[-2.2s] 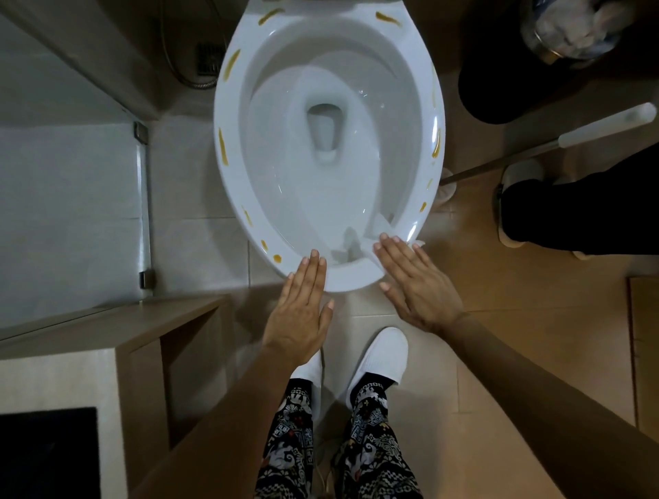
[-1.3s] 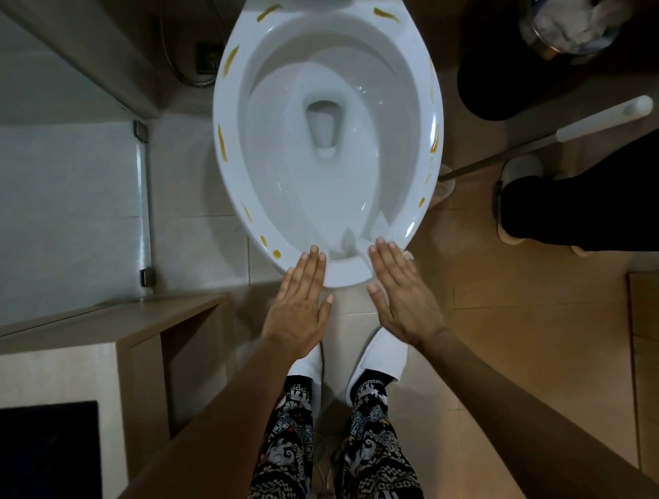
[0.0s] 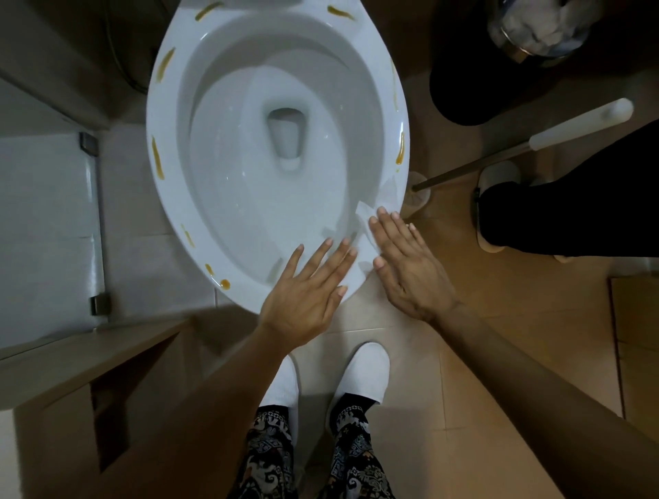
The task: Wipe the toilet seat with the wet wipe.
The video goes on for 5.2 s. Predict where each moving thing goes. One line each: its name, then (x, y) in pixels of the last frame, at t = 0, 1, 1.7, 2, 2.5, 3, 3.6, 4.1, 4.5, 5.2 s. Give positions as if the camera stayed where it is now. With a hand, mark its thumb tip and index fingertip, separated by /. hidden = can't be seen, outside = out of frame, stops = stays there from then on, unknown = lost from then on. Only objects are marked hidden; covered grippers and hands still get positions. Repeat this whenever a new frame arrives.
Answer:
white wet wipe: (378, 214) (374, 217) (380, 206) (387, 152) (371, 213) (390, 151) (390, 123) (389, 121) (393, 127) (390, 97)
left hand: (343, 285)/(348, 249) (344, 289)/(354, 254) (344, 289)/(354, 254) (344, 288)/(356, 254) (344, 289)/(354, 253) (344, 284)/(356, 253) (355, 275)/(368, 238) (379, 247)/(387, 212) stops
right hand: (376, 254)/(376, 216) (377, 256)/(369, 222) (389, 236)/(377, 203) (397, 181)/(389, 149) (384, 248)/(370, 217) (399, 183)/(391, 153) (397, 152)/(390, 121) (398, 151)/(390, 120) (401, 165)/(392, 133) (394, 129)/(386, 100)

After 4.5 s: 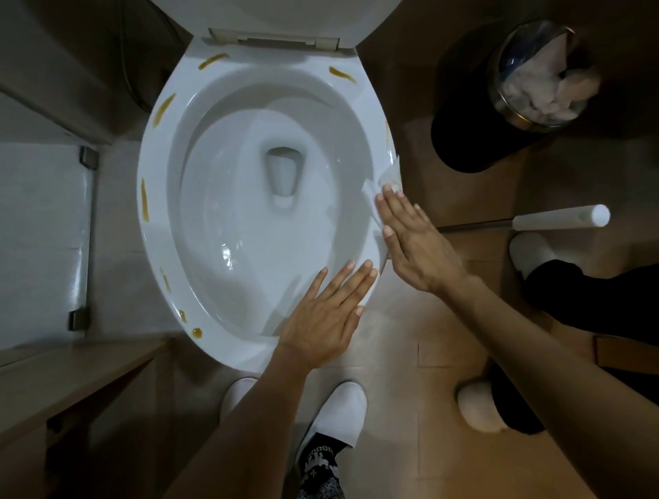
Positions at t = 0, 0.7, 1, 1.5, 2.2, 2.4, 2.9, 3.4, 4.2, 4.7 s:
white wet wipe: (382, 189) (381, 160) (376, 101) (367, 87) (328, 67) (338, 73) (334, 70) (259, 63) (316, 72) (377, 135)
right hand: (386, 228)/(381, 194) (382, 192)/(378, 161) (367, 137)/(367, 104) (360, 122)/(360, 91) (328, 102)/(324, 71) (345, 111)/(338, 81) (338, 106)/(334, 75) (275, 95)/(264, 62) (322, 114)/(322, 78) (378, 174)/(374, 141)

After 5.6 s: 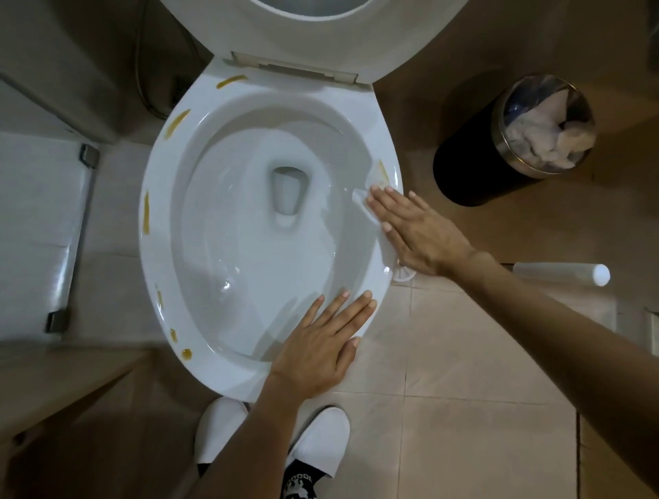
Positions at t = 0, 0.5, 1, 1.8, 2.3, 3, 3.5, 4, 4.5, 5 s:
white wet wipe: (375, 191) (329, 107) (291, 93) (344, 139) (349, 141) (364, 185) (361, 204) (365, 197) (354, 278) (320, 341)
left hand: (355, 336)/(370, 299) (355, 336)/(369, 299) (355, 333)/(370, 299) (356, 333)/(369, 298) (343, 347)/(351, 310) (290, 374)/(287, 335) (290, 376)/(287, 336) (291, 375)/(287, 335) (288, 377)/(286, 335) (268, 392)/(269, 346)
right hand: (386, 222)/(371, 194) (345, 152)/(326, 116) (314, 138)/(291, 102) (349, 177)/(342, 153) (365, 176)/(353, 150) (357, 216)/(366, 196) (349, 242)/(366, 214) (356, 227)/(360, 206) (336, 314)/(351, 281) (307, 366)/(318, 319)

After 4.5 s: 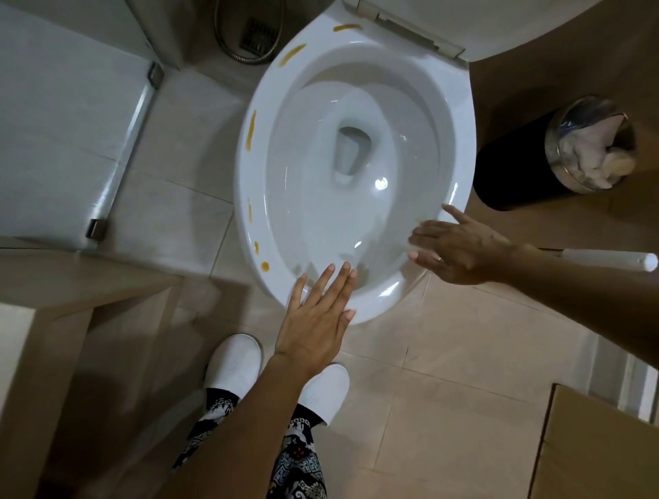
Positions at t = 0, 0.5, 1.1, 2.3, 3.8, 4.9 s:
white wet wipe: (421, 233) (380, 282) (358, 291) (342, 311) (263, 260) (259, 195)
left hand: (347, 307)/(348, 272) (329, 315)/(333, 278) (326, 316)/(324, 274) (331, 317)/(321, 271) (300, 279)/(279, 243) (295, 234)/(256, 203)
right hand: (415, 254)/(410, 240) (380, 293)/(375, 266) (370, 274)/(363, 285) (396, 273)/(413, 245) (426, 205)/(458, 185) (426, 205)/(458, 185)

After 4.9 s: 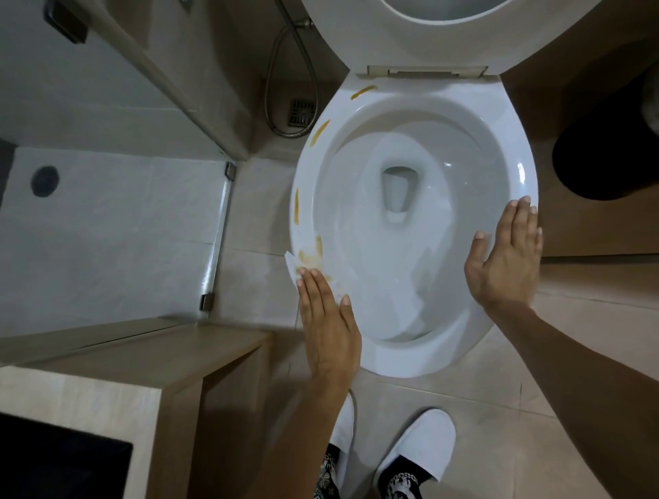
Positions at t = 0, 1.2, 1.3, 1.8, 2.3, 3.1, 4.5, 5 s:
white wet wipe: (309, 264) (309, 228) (309, 228) (308, 198) (317, 160) (321, 146) (318, 157) (326, 145)
left hand: (346, 294)/(309, 270) (334, 266)/(312, 232) (331, 268)/(310, 234) (323, 237)/(308, 203) (324, 199)/(314, 164) (322, 193)/(318, 157) (316, 197)/(315, 160) (343, 172)/(318, 141)

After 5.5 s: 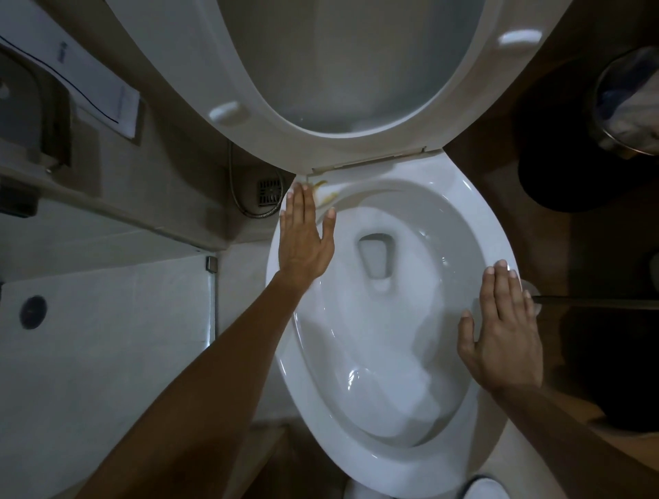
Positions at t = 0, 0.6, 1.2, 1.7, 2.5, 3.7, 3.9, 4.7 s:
white wet wipe: (317, 198) (327, 202) (318, 208) (344, 196) (342, 199) (306, 238) (298, 288) (293, 297)
left hand: (329, 211)/(304, 185) (333, 229)/(324, 190) (323, 247)/(326, 205) (337, 240)/(358, 201) (336, 240)/(355, 203) (313, 278)/(320, 240) (312, 322)/(310, 286) (316, 323)/(312, 290)

